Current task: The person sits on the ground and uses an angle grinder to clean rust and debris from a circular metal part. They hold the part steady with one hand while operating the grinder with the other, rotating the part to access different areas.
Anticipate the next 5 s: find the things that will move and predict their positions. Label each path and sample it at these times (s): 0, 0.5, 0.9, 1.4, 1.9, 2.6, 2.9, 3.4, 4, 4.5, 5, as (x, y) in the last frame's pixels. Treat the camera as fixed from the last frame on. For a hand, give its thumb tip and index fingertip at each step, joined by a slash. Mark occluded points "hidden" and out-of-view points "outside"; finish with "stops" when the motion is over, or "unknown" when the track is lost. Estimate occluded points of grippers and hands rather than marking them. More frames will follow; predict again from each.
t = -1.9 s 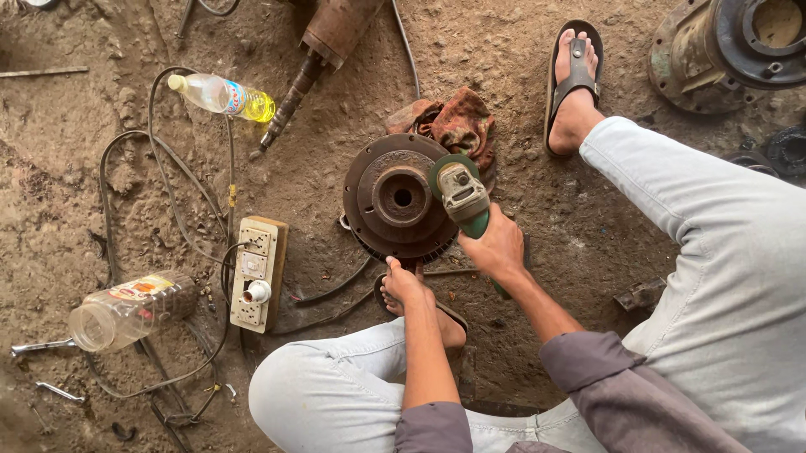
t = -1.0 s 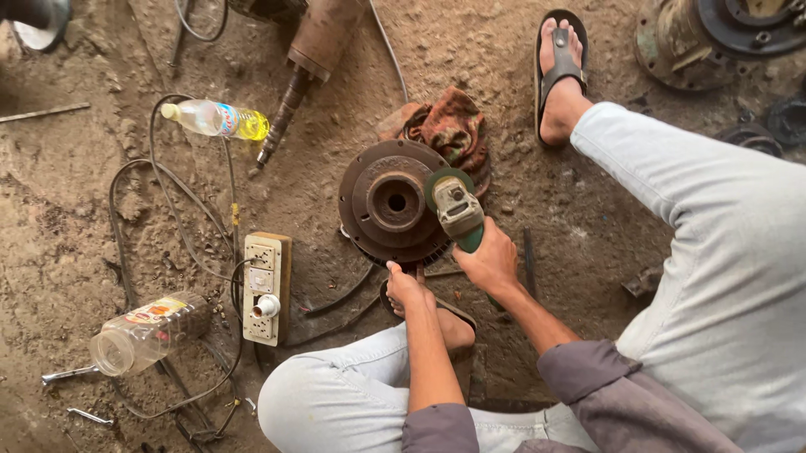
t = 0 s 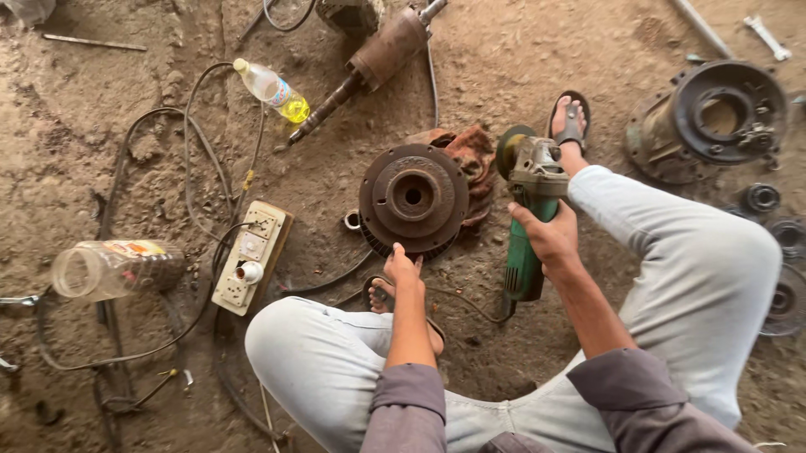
green angle grinder: (531, 214) (544, 179) (512, 176) (519, 180) (459, 179) (442, 194) (460, 213) (482, 214) (474, 218) (502, 197) (524, 226)
left hand: (391, 239)/(398, 238) (396, 248)/(401, 254) (390, 261)/(392, 265) (402, 250)/(402, 255) (395, 256)/(399, 256) (399, 259)/(406, 255) (400, 259)/(408, 255) (406, 254)/(415, 251) (409, 254)/(417, 252) (410, 248)/(407, 255) (395, 223)/(398, 227)
right hand: (511, 205)/(522, 198) (523, 171)/(533, 163) (493, 153)/(499, 151) (501, 165)/(545, 142) (449, 199)/(463, 172) (452, 215)/(451, 189) (466, 234)/(469, 209) (480, 237)/(494, 213) (474, 241)/(487, 214) (488, 210)/(498, 195) (506, 219)/(517, 215)

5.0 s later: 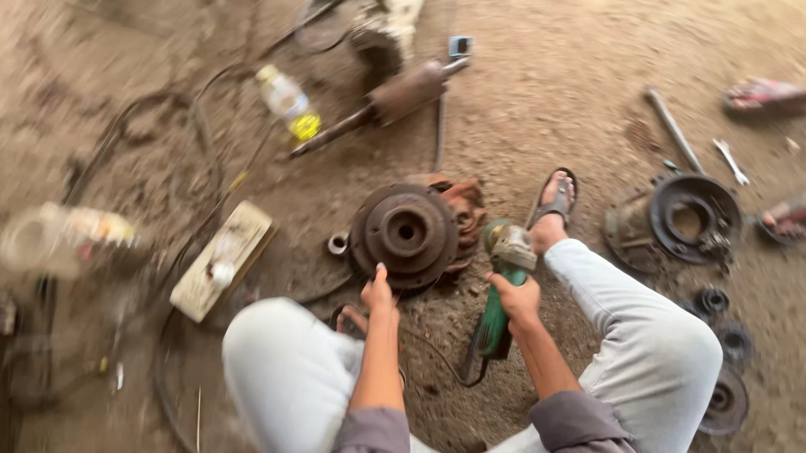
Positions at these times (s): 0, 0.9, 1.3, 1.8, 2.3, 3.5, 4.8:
green angle grinder: (504, 283) (531, 298) (535, 311) (526, 313) (522, 292) (482, 265) (483, 272)
round rusty metal plate with hub: (404, 234) (466, 187) (483, 166) (511, 137) (547, 125) stops
left hand: (381, 255)/(383, 259) (459, 176)/(442, 184) (482, 153)/(465, 167) (519, 126)/(508, 134) (462, 134)/(447, 122) (447, 314)/(442, 287) (447, 315)/(442, 288)
right hand: (489, 274)/(499, 271) (517, 293)/(526, 293) (518, 303)/(527, 304) (509, 309)/(519, 310) (508, 284)/(516, 283) (466, 270)/(472, 259) (464, 275)/(470, 266)

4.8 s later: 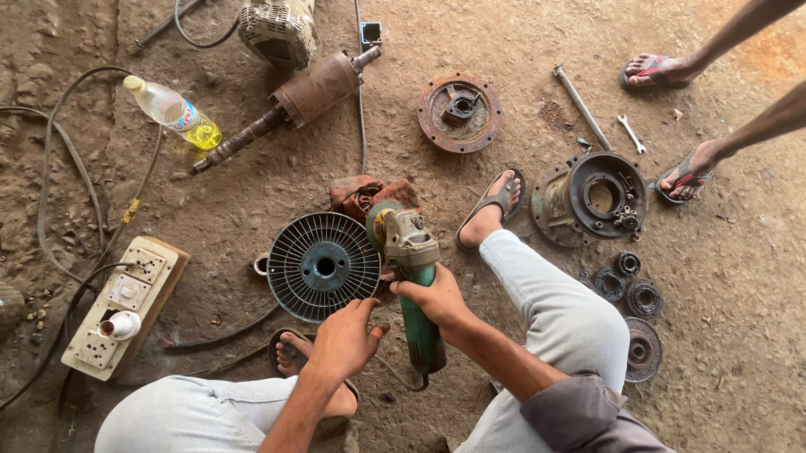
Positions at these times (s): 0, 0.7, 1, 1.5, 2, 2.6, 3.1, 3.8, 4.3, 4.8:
green angle grinder: (416, 279) (409, 286) (402, 277) (391, 262) (391, 275) (386, 285) (386, 285) (379, 286) (343, 291) (332, 281)

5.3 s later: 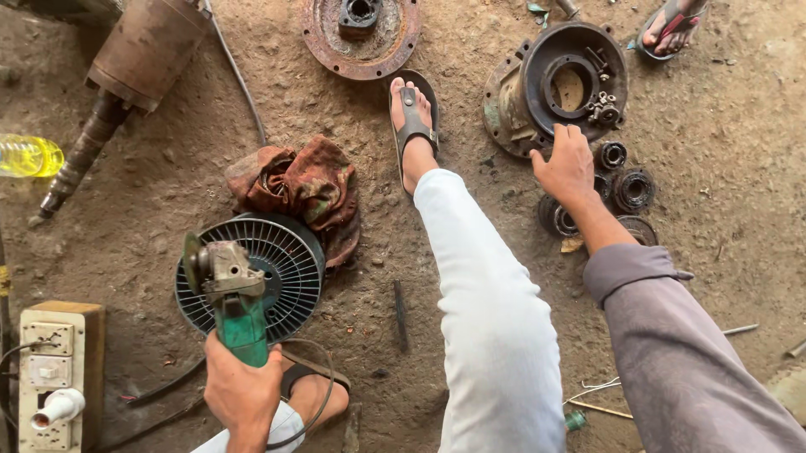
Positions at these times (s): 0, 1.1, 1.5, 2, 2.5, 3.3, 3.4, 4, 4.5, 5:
green angle grinder: (236, 315) (247, 314) (243, 305) (242, 302) (245, 302) (257, 307) (257, 303) (253, 301) (258, 296) (257, 293)
flanged cylindrical metal housing: (557, 91) (555, 91) (533, 138) (512, 231) (528, 217) (576, 178) (579, 178) (584, 189) stops
left hand: (279, 344)/(217, 326) (299, 322)/(231, 329) (296, 316)/(228, 324) (292, 319)/(226, 323) (295, 322)/(231, 325) (307, 325)/(242, 328) (307, 322)/(241, 326) stops
right hand: (532, 150)/(556, 125) (525, 152)/(546, 126) (520, 209)/(531, 186) (500, 297)/(501, 284) (545, 257)/(558, 244) (627, 167)/(646, 148) (632, 170)/(650, 149) (618, 203)/(642, 189) (529, 263)/(544, 256) (565, 223)/(586, 206)

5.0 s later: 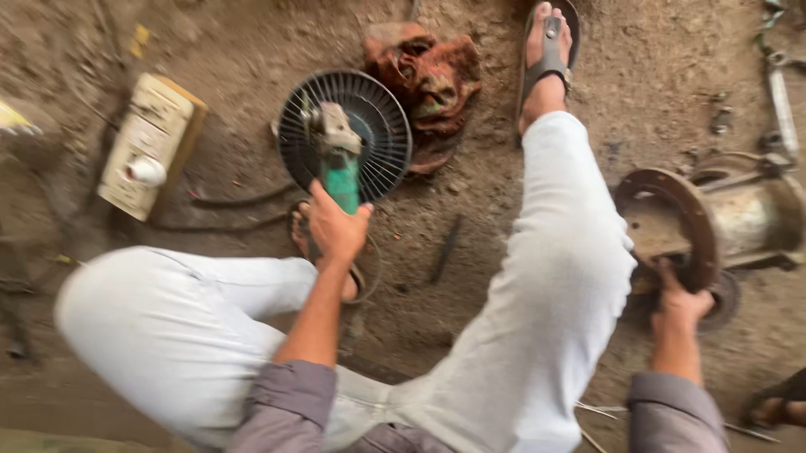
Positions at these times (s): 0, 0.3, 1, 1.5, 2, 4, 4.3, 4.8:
green angle grinder: (339, 164) (341, 161) (353, 141) (346, 131) (340, 154) (350, 146) (354, 144) (347, 143)
flanged cylindrical metal housing: (712, 226) (707, 210) (625, 275) (630, 246) (635, 216) hidden (610, 164) (466, 120)
left hand: (368, 208)/(312, 180) (372, 207)/(318, 178) (384, 188)/(330, 160) (377, 172)/(316, 136) (372, 200)/(322, 166) (375, 183)/(316, 158) (388, 185)/(332, 164) (381, 188)/(325, 163)
right hand: (662, 248)/(693, 244) (656, 242)/(668, 245) (569, 315)/(577, 307) (476, 169)/(487, 152) (632, 200)/(665, 164) unknown

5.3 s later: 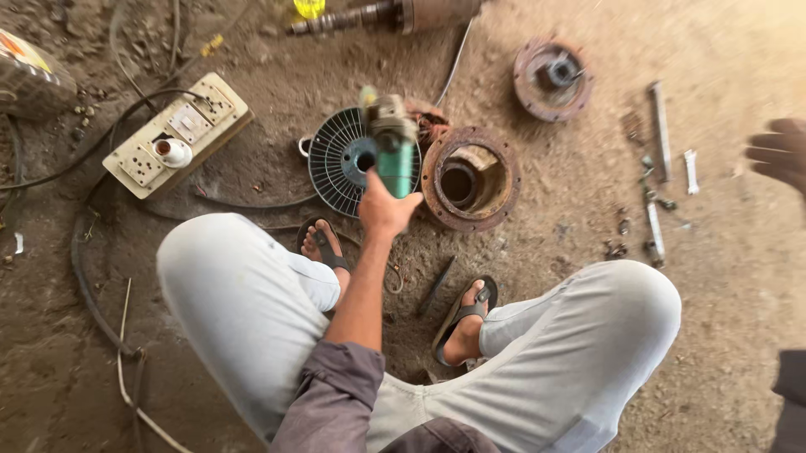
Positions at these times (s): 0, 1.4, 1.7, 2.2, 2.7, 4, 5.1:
green angle grinder: (393, 151) (504, 220) (511, 220) (541, 224) (524, 254) (487, 255) (497, 259)
left hand: (420, 197)/(380, 168) (507, 271)/(481, 238) (514, 272)/(486, 239) (533, 275)/(508, 236) (501, 245)/(484, 212) (433, 117)/(421, 102) (423, 170)/(420, 182)
right hand: (744, 135)/(719, 139) (510, 207)/(503, 211) (518, 203)/(507, 215) (543, 204)/(519, 208) (508, 237)/(513, 238) (468, 248)/(487, 244) (482, 249)/(494, 247)

